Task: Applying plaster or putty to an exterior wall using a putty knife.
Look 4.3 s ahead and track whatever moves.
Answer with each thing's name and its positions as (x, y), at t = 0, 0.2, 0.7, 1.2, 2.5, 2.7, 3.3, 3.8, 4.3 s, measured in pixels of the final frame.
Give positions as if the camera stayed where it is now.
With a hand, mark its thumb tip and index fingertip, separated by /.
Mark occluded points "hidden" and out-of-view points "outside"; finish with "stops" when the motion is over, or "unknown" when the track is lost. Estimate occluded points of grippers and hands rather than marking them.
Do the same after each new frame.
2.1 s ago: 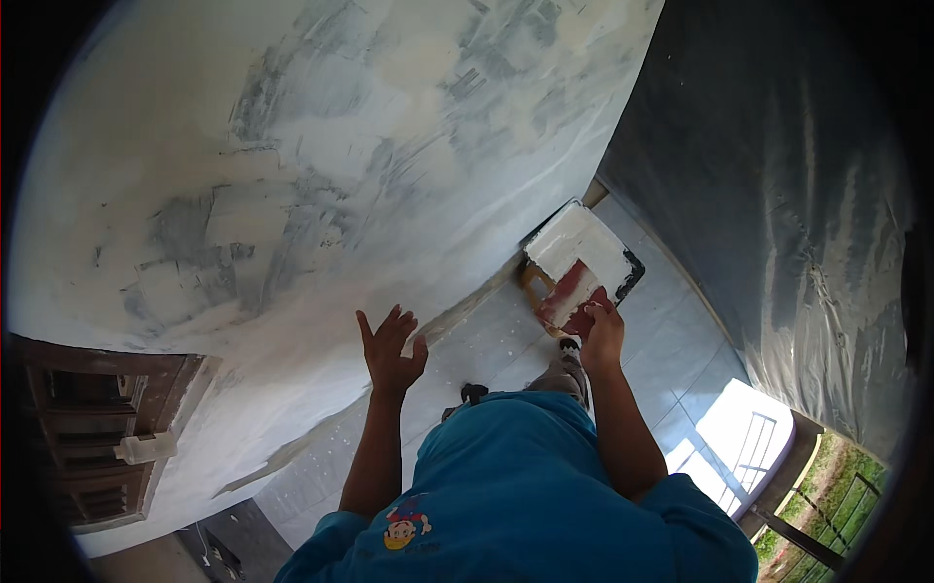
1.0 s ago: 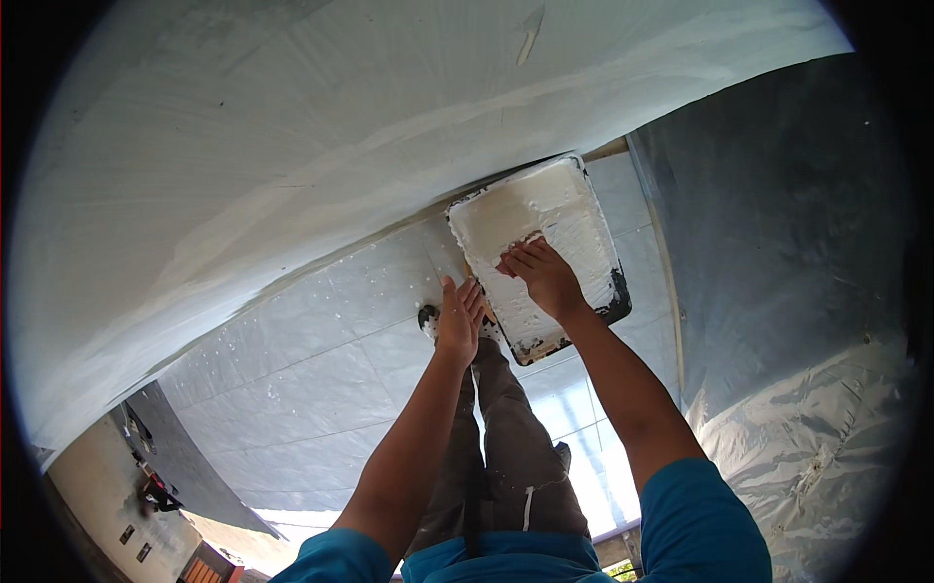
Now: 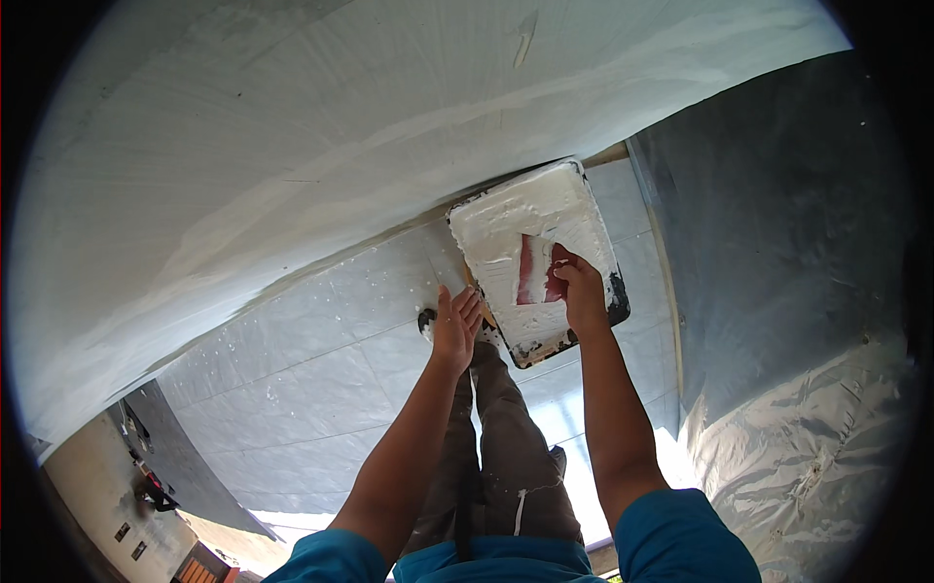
red putty knife: (541, 270) (506, 212) (502, 213) (502, 240) (507, 235) (511, 237) (506, 240) (550, 230) (549, 202)
right hand: (556, 269)/(549, 258) (527, 224)/(520, 216) (507, 228)/(495, 225) (510, 250)/(496, 242) (522, 246)/(510, 242) (523, 241)/(512, 237) (508, 242)/(511, 239) (542, 238)/(543, 235) (546, 214)/(540, 208)

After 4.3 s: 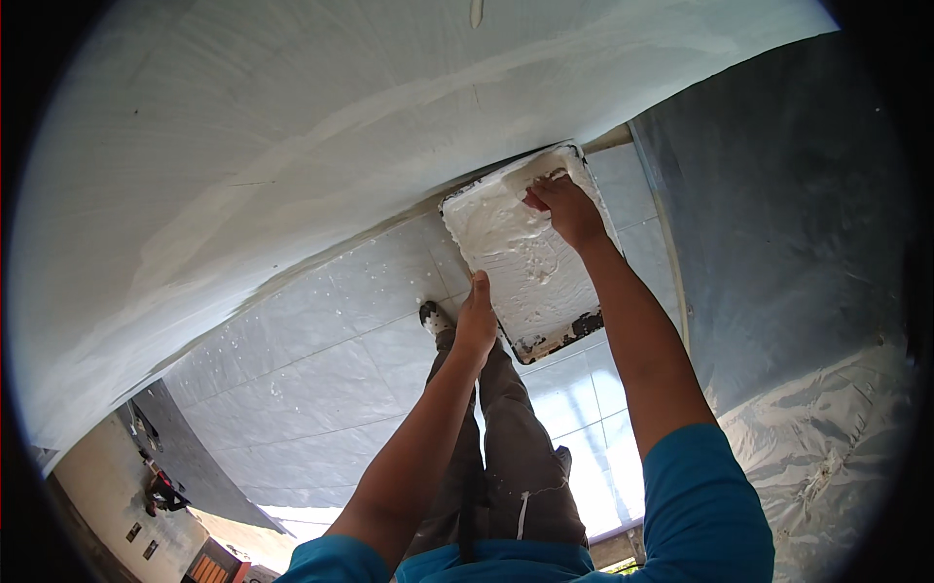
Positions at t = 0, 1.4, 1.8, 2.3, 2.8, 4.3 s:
red putty knife: (541, 191) (501, 192) (481, 210) (470, 216) (531, 175) (523, 177)
right hand: (538, 203)/(532, 197) (501, 214)/(497, 216) (477, 224)/(475, 223) (469, 229)/(473, 229) (522, 194)/(530, 197) (519, 193)/(532, 195)

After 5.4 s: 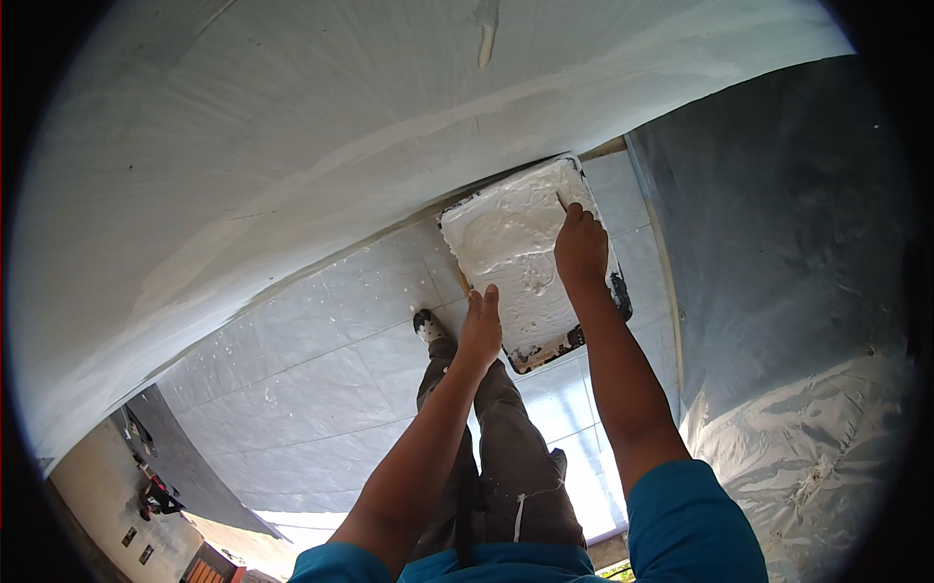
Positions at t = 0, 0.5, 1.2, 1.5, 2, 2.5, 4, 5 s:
red putty knife: (565, 204) (587, 204) (539, 206) (535, 204) (495, 245) (516, 237) (601, 272) (97, 445)
right hand: (562, 222)/(567, 218) (583, 225)/(583, 211) (542, 222)/(537, 205) (544, 224)/(536, 203) (519, 248)/(508, 233) (519, 249)/(519, 242) (605, 286)/(608, 265) (123, 487)/(106, 436)

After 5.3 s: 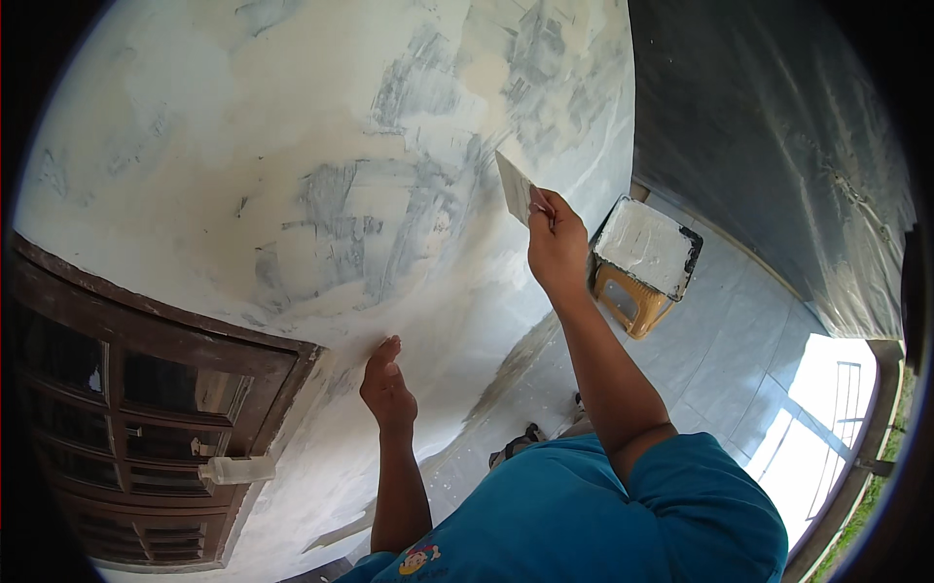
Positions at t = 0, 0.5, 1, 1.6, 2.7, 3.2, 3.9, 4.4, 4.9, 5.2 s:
red putty knife: (521, 191) (424, 296) (421, 283) (405, 331) (414, 288) (448, 269) (415, 365) (388, 345) (417, 320) (532, 229)
left hand: (393, 361)/(397, 341) (363, 377)/(391, 349) (368, 373)/(396, 352) (368, 375)/(393, 351) (399, 377)/(346, 347) (392, 380)/(346, 342) (387, 385)/(346, 343) (362, 394)/(338, 345) stops
right hand: (535, 216)/(532, 194) (450, 324)/(445, 285) (442, 305)/(443, 262) (434, 363)/(425, 320) (428, 315)/(424, 275) (444, 310)/(449, 276) (445, 381)/(438, 349) (395, 380)/(383, 349) (421, 354)/(419, 323) (531, 265)/(537, 232)

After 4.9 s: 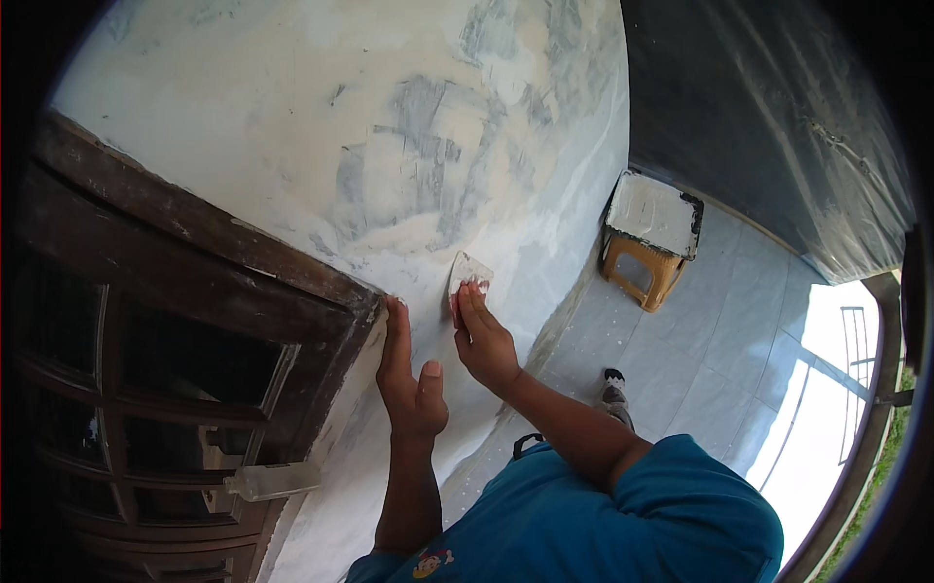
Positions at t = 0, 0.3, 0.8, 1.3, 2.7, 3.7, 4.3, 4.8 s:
red putty knife: (467, 284) (569, 182) (499, 273) (463, 357) (646, 259) (650, 218) (635, 245) (641, 235)
left hand: (433, 357)/(399, 302) (436, 355)/(401, 301) (435, 360)/(398, 305) (430, 362)/(394, 305) (442, 327)/(384, 322) (617, 259)/(631, 269) (627, 259)/(639, 262) (627, 257)/(639, 262)
right hand: (474, 322)/(471, 286) (572, 216)/(575, 185) (522, 303)/(517, 269) (497, 364)/(487, 334) (664, 261)/(653, 251) (649, 209)/(653, 214) (634, 233)/(636, 237) (640, 226)/(641, 230)

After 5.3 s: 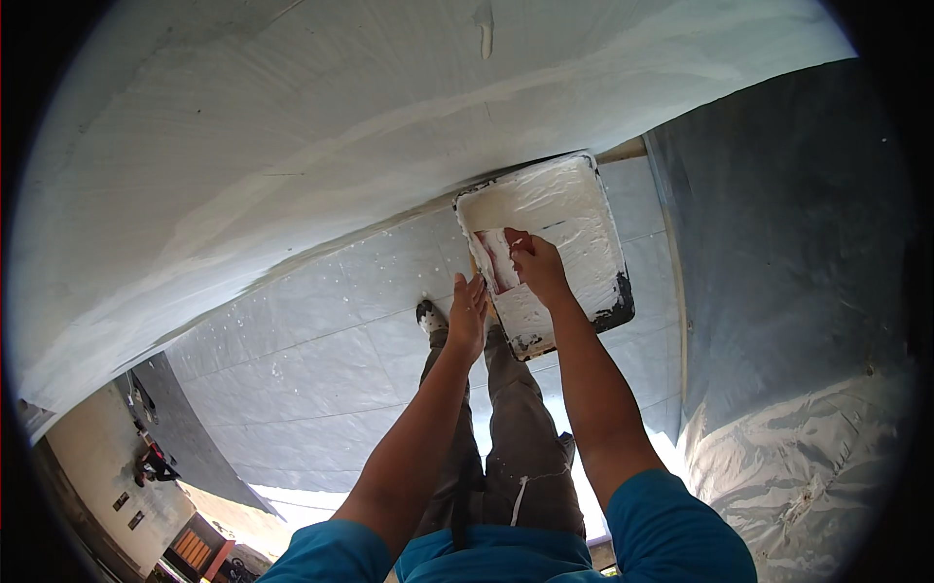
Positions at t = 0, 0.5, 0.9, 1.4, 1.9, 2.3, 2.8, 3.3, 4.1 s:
red putty knife: (502, 258) (524, 251) (525, 254) (526, 251) (512, 239) (493, 236) (516, 237) (538, 246) (576, 245)
right hand: (516, 254)/(513, 251) (538, 255)/(536, 243) (535, 259)/(537, 248) (536, 256)/(538, 247) (521, 237)/(524, 232) (501, 235)/(503, 231) (528, 242)/(527, 231) (547, 252)/(550, 232) (596, 264)/(592, 237)

